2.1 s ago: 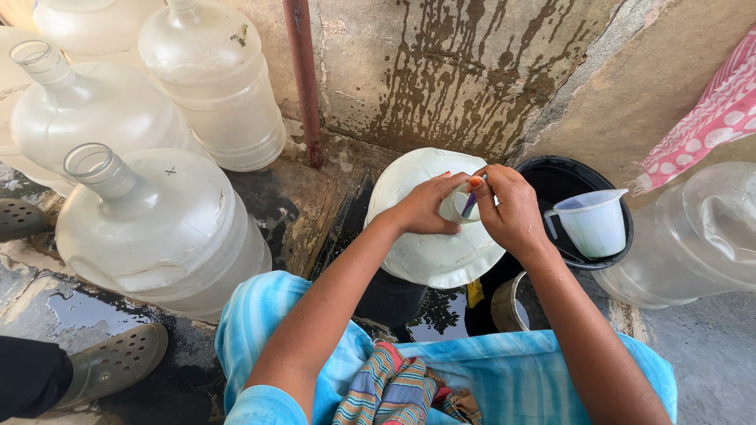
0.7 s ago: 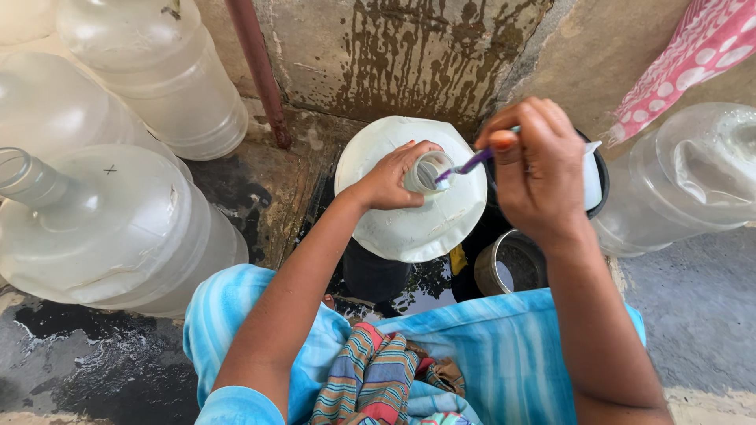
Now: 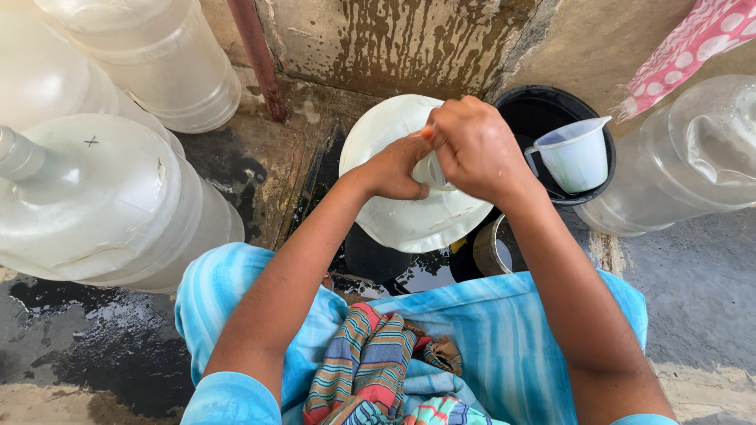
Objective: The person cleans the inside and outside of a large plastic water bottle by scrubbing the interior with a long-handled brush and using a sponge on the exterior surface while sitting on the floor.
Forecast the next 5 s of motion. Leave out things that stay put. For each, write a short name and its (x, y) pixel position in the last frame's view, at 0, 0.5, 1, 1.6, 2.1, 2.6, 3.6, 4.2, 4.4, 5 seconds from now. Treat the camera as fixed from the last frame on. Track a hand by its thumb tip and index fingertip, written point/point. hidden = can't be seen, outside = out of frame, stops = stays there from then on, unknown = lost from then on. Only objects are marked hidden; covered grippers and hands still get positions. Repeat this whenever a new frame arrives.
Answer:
purple toothbrush: (435, 148) (450, 129) (452, 156) (454, 151) (471, 149) (450, 144) (426, 160) (448, 138) (452, 149) (506, 147)
left hand: (422, 190)/(446, 137) (414, 175)/(439, 125) (419, 193)/(453, 144) (422, 186)/(437, 129) (423, 186)/(439, 133) (438, 187)/(439, 126) (423, 207)/(438, 166) (421, 193)/(451, 139) (421, 199)/(450, 139) (417, 187)/(451, 149)
right hand: (431, 132)/(438, 134) (480, 104)/(457, 118) (453, 129)/(450, 141) (468, 126)/(464, 135) (481, 128)/(475, 136) (455, 124)/(449, 129) (433, 167)/(435, 162) (468, 114)/(452, 127) (460, 121)/(453, 137) (522, 125)/(512, 138)

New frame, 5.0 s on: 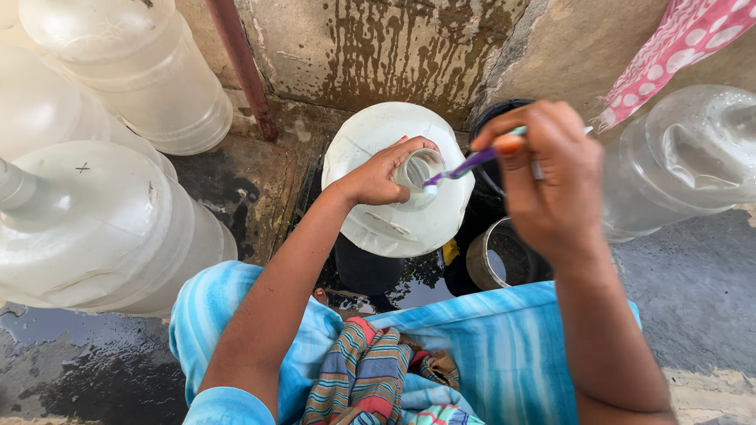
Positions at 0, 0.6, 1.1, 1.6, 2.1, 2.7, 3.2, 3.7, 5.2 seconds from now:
purple toothbrush: (482, 157) (456, 160) (461, 172) (459, 178) (431, 161) (419, 172) (441, 151) (451, 164) (426, 176)
left hand: (404, 197)/(436, 159) (403, 196)/(435, 156) (402, 199)/(436, 164) (400, 203)/(432, 171) (415, 203)/(422, 144) (415, 214)/(426, 164) (411, 207)/(433, 154) (406, 203)/(435, 156) (403, 199)/(435, 151)
right hand: (496, 136)/(487, 148) (472, 145)/(467, 151) (481, 163)/(473, 165) (467, 170)/(464, 173) (436, 144)/(434, 150) (429, 168)/(423, 162) (458, 128)/(445, 140) (465, 140)/(457, 145) (431, 161)/(429, 160)

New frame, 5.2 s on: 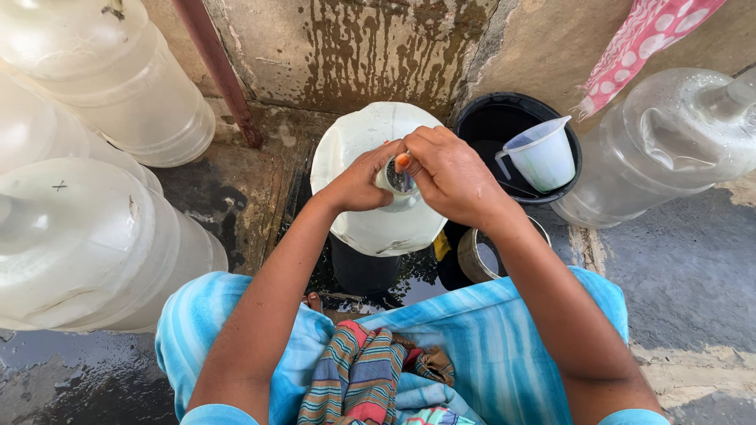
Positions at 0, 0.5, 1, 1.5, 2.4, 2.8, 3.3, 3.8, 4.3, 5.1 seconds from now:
purple toothbrush: (406, 172) (414, 168) (411, 168) (411, 180) (429, 165) (407, 178) (413, 174) (414, 161) (405, 189) (428, 156)
left hand: (389, 196)/(417, 146) (414, 199)/(407, 140) (387, 212)/(409, 157) (400, 216)/(417, 165) (400, 205)/(421, 160) (395, 203)/(423, 152) (394, 202)/(418, 156) (387, 198)/(410, 156) (398, 211)/(424, 172) (393, 192)/(415, 150)
right hand: (411, 157)/(409, 155) (416, 153)/(416, 155) (415, 144)/(411, 156) (408, 159)/(411, 165) (445, 144)/(439, 150) (414, 158)/(412, 162) (422, 152)/(419, 161) (427, 142)/(418, 151) (406, 181)/(407, 174) (455, 139)/(431, 148)

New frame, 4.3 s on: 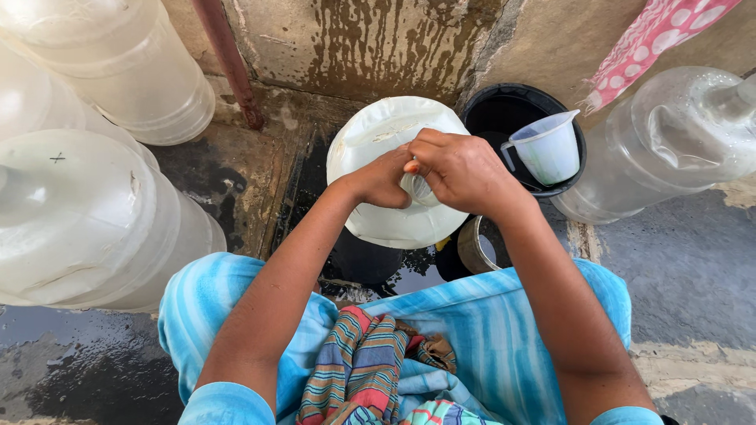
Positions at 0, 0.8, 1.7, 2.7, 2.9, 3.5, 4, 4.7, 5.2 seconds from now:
large translucent plastic water bottle: (399, 182) (385, 169) (393, 173) (387, 173) (383, 174) (388, 177) (390, 181) (384, 173) (381, 170)
purple toothbrush: (416, 175) (439, 142) (423, 150) (424, 140) (437, 134) (440, 144) (426, 158) (438, 138) (448, 143)
left hand: (403, 198)/(430, 160) (400, 178)/(424, 137) (407, 192)/(421, 144) (417, 186)/(422, 128) (417, 186)/(422, 131) (420, 194)/(430, 145) (414, 198)/(424, 154) (417, 182)/(416, 131) (419, 176)/(401, 120)
right hand: (417, 166)/(418, 159) (467, 125)/(442, 135) (418, 130)/(418, 139) (429, 118)/(435, 125) (451, 106)/(442, 122) (448, 116)/(440, 136) (424, 141)/(424, 140) (452, 121)/(446, 123) (463, 132)/(459, 134)

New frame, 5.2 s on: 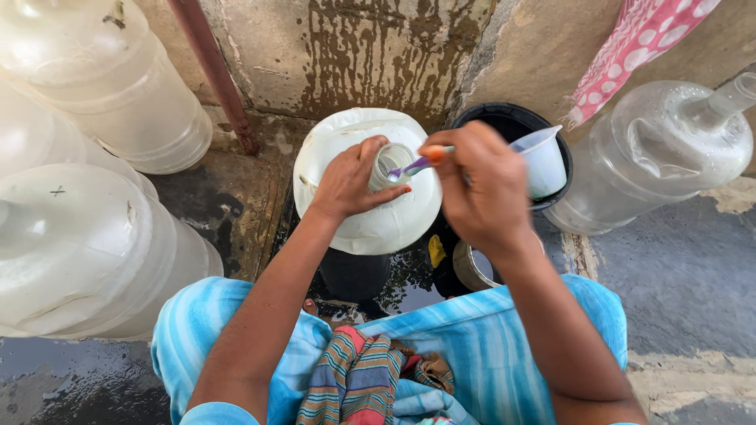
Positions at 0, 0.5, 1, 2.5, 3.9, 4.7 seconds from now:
large translucent plastic water bottle: (369, 189) (366, 197) (371, 195) (385, 188) (384, 199) (379, 191)
purple toothbrush: (422, 163) (431, 165) (439, 157) (423, 153) (401, 181) (418, 154)
left hand: (406, 193)/(385, 140) (400, 200)/(396, 149) (404, 200)/(402, 153) (417, 213)/(405, 140) (411, 221)/(412, 170) (401, 199)/(400, 143)
right hand: (435, 152)/(432, 155) (446, 151)/(443, 158) (452, 142)/(449, 153) (431, 132)/(428, 132) (414, 179)/(410, 174) (433, 133)/(416, 146)

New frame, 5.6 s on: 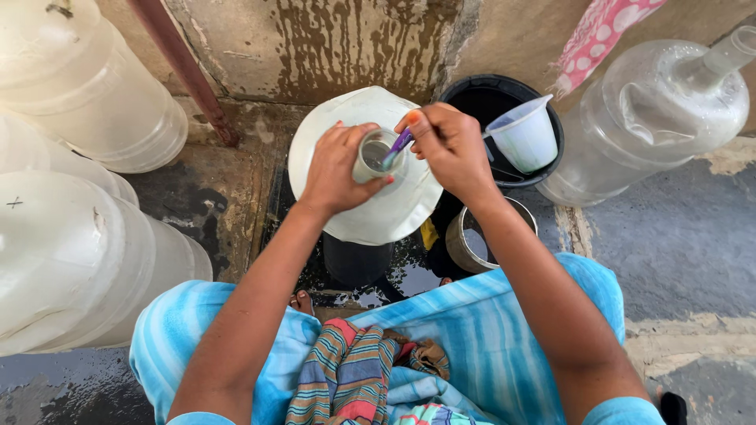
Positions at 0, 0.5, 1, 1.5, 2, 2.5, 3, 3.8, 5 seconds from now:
large translucent plastic water bottle: (366, 175) (366, 192) (362, 182) (367, 190) (372, 183) (349, 177) (360, 183) stops
purple toothbrush: (402, 141) (396, 181) (391, 160) (400, 175) (386, 167) (426, 123) (413, 144) (402, 165) (404, 164)
left hand: (392, 183)/(379, 128) (374, 219)/(396, 171) (392, 195)/(386, 146) (375, 215)/(397, 168) (403, 214)/(401, 157) (379, 185)/(378, 131) (386, 199)/(395, 146) (397, 200)/(397, 145) (393, 197)/(393, 146)
right hand: (408, 118)/(400, 131) (387, 165)/(389, 172) (388, 142)/(389, 147) (397, 149)/(397, 167) (385, 161)/(391, 158) (450, 88)/(434, 108) (429, 120)/(419, 127) (412, 151)/(402, 153) (405, 133)/(408, 143)

